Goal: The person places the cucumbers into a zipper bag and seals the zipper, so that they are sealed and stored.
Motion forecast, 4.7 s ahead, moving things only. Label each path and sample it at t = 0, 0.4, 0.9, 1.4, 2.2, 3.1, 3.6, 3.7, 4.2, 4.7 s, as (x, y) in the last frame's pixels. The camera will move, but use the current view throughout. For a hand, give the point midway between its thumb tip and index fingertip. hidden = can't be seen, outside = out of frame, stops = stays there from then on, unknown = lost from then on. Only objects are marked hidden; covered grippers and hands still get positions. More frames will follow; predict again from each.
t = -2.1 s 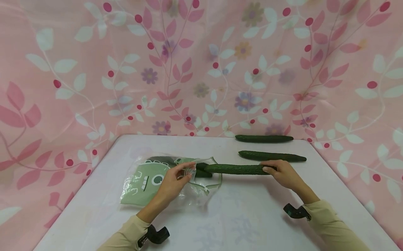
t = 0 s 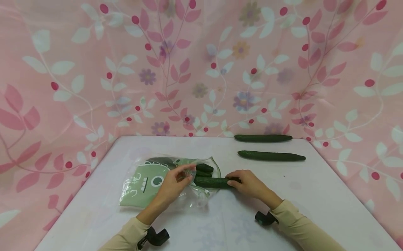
green cucumber: (205, 182) (210, 181) (211, 182) (206, 180) (200, 179) stops
right hand: (226, 181) (232, 182) (235, 184) (229, 182) (210, 180) (199, 181) (198, 182) (201, 183) (206, 183) (225, 167)

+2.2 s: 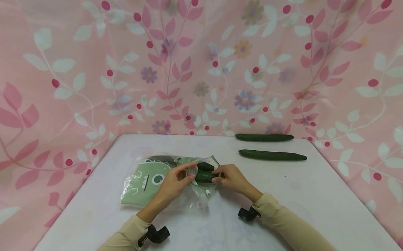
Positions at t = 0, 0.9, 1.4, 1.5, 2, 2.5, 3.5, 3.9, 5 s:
right hand: (210, 178) (199, 180) (199, 181) (202, 181) (206, 182) (226, 166) (280, 150) (290, 151) (288, 159)

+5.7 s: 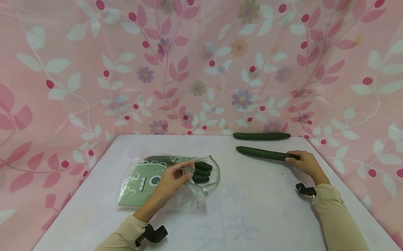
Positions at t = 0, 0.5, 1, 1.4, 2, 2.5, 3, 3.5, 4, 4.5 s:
green cucumber: (268, 155) (268, 152) (265, 150) (261, 151) (255, 155) (247, 162) (238, 168) (234, 170) (229, 172) (224, 176)
right hand: (286, 157) (286, 155) (284, 154) (280, 154) (275, 157) (268, 162) (260, 167) (257, 169) (253, 171) (246, 174)

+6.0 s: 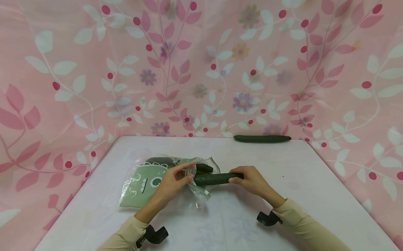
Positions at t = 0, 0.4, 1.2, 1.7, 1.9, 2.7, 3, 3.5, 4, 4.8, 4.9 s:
green cucumber: (207, 180) (202, 182) (209, 186) (207, 185) (203, 184) (201, 182) stops
right hand: (228, 178) (221, 181) (234, 187) (233, 184) (229, 183) (214, 182) (208, 181) (202, 181) (199, 184) (220, 170) (225, 166)

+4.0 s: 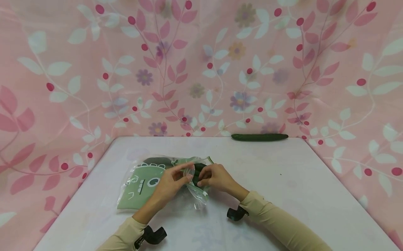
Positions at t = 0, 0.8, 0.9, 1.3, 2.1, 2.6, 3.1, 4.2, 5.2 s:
right hand: (197, 183) (218, 169) (223, 165) (246, 149) (270, 137) (272, 135) (271, 136) (276, 143) (285, 139)

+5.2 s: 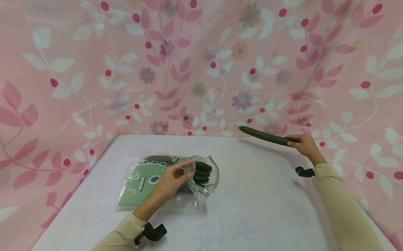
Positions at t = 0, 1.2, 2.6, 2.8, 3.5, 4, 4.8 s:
green cucumber: (269, 137) (267, 148) (245, 167) (237, 169) (221, 169) (211, 168) (201, 169)
right hand: (286, 140) (288, 151) (266, 166) (259, 168) (244, 169) (233, 168) (218, 168)

